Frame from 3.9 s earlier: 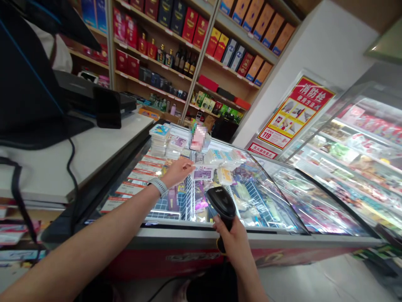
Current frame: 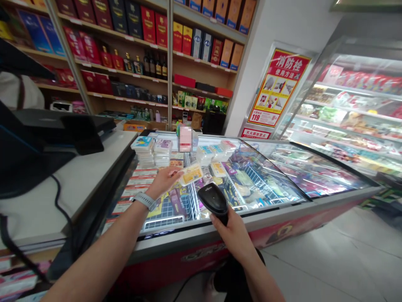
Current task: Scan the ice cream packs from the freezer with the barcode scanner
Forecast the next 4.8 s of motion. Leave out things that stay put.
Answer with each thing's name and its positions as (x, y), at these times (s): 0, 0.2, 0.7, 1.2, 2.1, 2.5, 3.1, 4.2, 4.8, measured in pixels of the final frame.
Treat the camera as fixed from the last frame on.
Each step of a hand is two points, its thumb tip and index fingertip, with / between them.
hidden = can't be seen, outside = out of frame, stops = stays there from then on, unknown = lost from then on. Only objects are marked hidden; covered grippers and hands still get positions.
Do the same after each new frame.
black barcode scanner: (214, 201) (213, 201) (214, 202) (214, 202) (215, 202) (214, 200) (211, 199) (220, 203) (240, 205)
yellow-label clear pack: (192, 174) (193, 176) (194, 176) (193, 176) (193, 174) (192, 174) (190, 173) (144, 174) (143, 173)
left hand: (184, 173)/(184, 173) (185, 174)/(185, 172) (186, 174)/(185, 174) (186, 175)/(185, 176) (184, 173)/(185, 175) (184, 173)/(185, 172) (183, 172)/(183, 173) (140, 180)/(137, 182) (208, 174)/(196, 170)
right hand: (213, 215)/(214, 209) (213, 214)/(213, 209) (213, 215)/(214, 209) (213, 215)/(214, 209) (214, 214)/(214, 208) (213, 214)/(213, 208) (211, 213)/(211, 205) (219, 216)/(220, 210) (240, 217)/(239, 210)

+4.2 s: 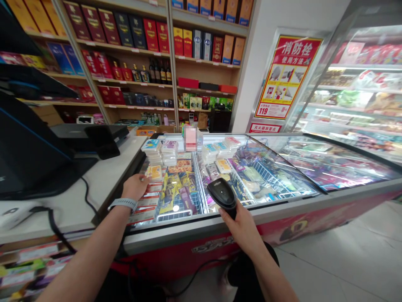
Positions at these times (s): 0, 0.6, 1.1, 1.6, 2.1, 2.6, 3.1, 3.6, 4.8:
black barcode scanner: (223, 196) (243, 198) (266, 204) (253, 201) (213, 198) (210, 198) (212, 198) (215, 197) (257, 192)
yellow-label clear pack: (224, 165) (224, 165) (224, 165) (212, 173) (190, 175) (189, 175) (188, 174) (155, 171) (153, 172)
left hand: (151, 178)/(149, 181) (212, 170)/(201, 167) (233, 169)/(218, 164) (209, 182)/(207, 170) (184, 187)/(184, 171) (184, 187)/(183, 170) (184, 187)/(182, 170) (163, 176)/(148, 178) unknown
right hand: (222, 208)/(223, 203) (242, 209)/(242, 202) (265, 215)/(263, 207) (252, 213)/(251, 206) (213, 212)/(213, 204) (211, 213)/(211, 204) (212, 213)/(212, 205) (215, 211)/(215, 205) (252, 200)/(251, 201)

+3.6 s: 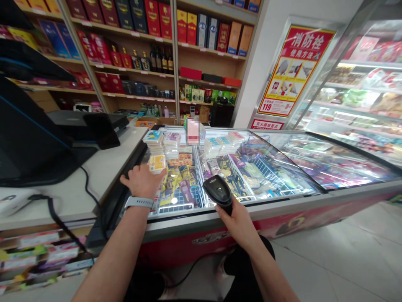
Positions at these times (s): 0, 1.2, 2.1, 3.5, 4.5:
black barcode scanner: (219, 192) (262, 188) (240, 175) (207, 172) (233, 178)
blue-label clear pack: (213, 142) (213, 142) (197, 153) (188, 157) (169, 155)
right hand: (219, 206)/(219, 199) (256, 197)/(254, 197) (236, 185)/(236, 184) (207, 182)/(209, 179) (232, 176)/(228, 178)

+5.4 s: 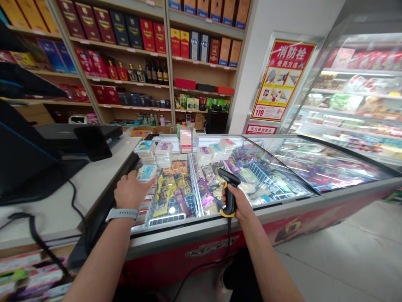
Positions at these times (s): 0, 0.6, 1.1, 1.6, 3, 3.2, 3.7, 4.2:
black barcode scanner: (229, 185) (233, 185) (236, 184) (232, 183) (199, 183) (200, 183) (219, 186) (226, 186)
purple-label clear pack: (204, 151) (204, 151) (204, 151) (193, 161) (178, 169) (176, 168) (158, 162) (145, 170)
left hand: (156, 177)/(137, 172) (195, 160)/(188, 160) (205, 155)/(202, 158) (189, 161)/(187, 166) (169, 171)/(169, 171) (168, 170)/(169, 171) (150, 167)/(150, 168) (140, 176)/(134, 185)
right hand: (228, 185)/(225, 185) (233, 184)/(228, 184) (236, 184)/(231, 184) (232, 185)/(227, 185) (197, 194)/(200, 193) (197, 193)/(201, 195) (214, 187)/(213, 190) (224, 185)/(220, 187)

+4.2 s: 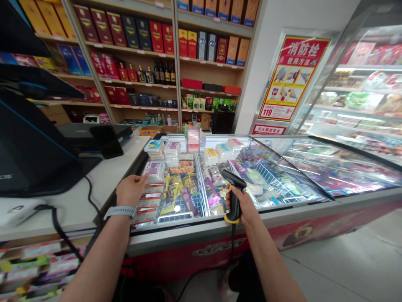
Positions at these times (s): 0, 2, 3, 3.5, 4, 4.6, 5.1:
black barcode scanner: (234, 187) (217, 187) (230, 191) (233, 191) stops
yellow-label clear pack: (210, 154) hidden (171, 163) (151, 166) (155, 165) stops
right hand: (232, 186)/(228, 188) (214, 198)/(217, 199) (228, 190)/(224, 192) (231, 190)/(226, 193) (232, 190)/(227, 193) stops

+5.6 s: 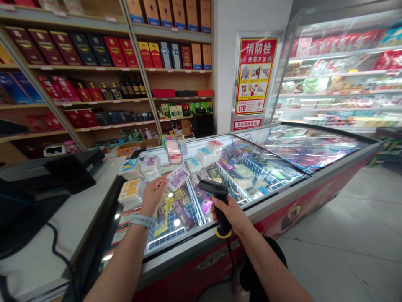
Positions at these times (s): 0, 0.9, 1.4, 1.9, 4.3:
black barcode scanner: (216, 195) (204, 195) (215, 199) (215, 201) (197, 192)
purple-label clear pack: (178, 178) (176, 177) (144, 173) (126, 189) (120, 189)
left hand: (168, 179)/(169, 178) (166, 180)/(168, 178) (131, 184)/(133, 183) (118, 195)/(118, 200) unknown
right hand: (213, 198)/(212, 201) (202, 207)/(203, 205) (210, 203)/(212, 209) (211, 203)/(212, 210) (195, 204)/(200, 203)

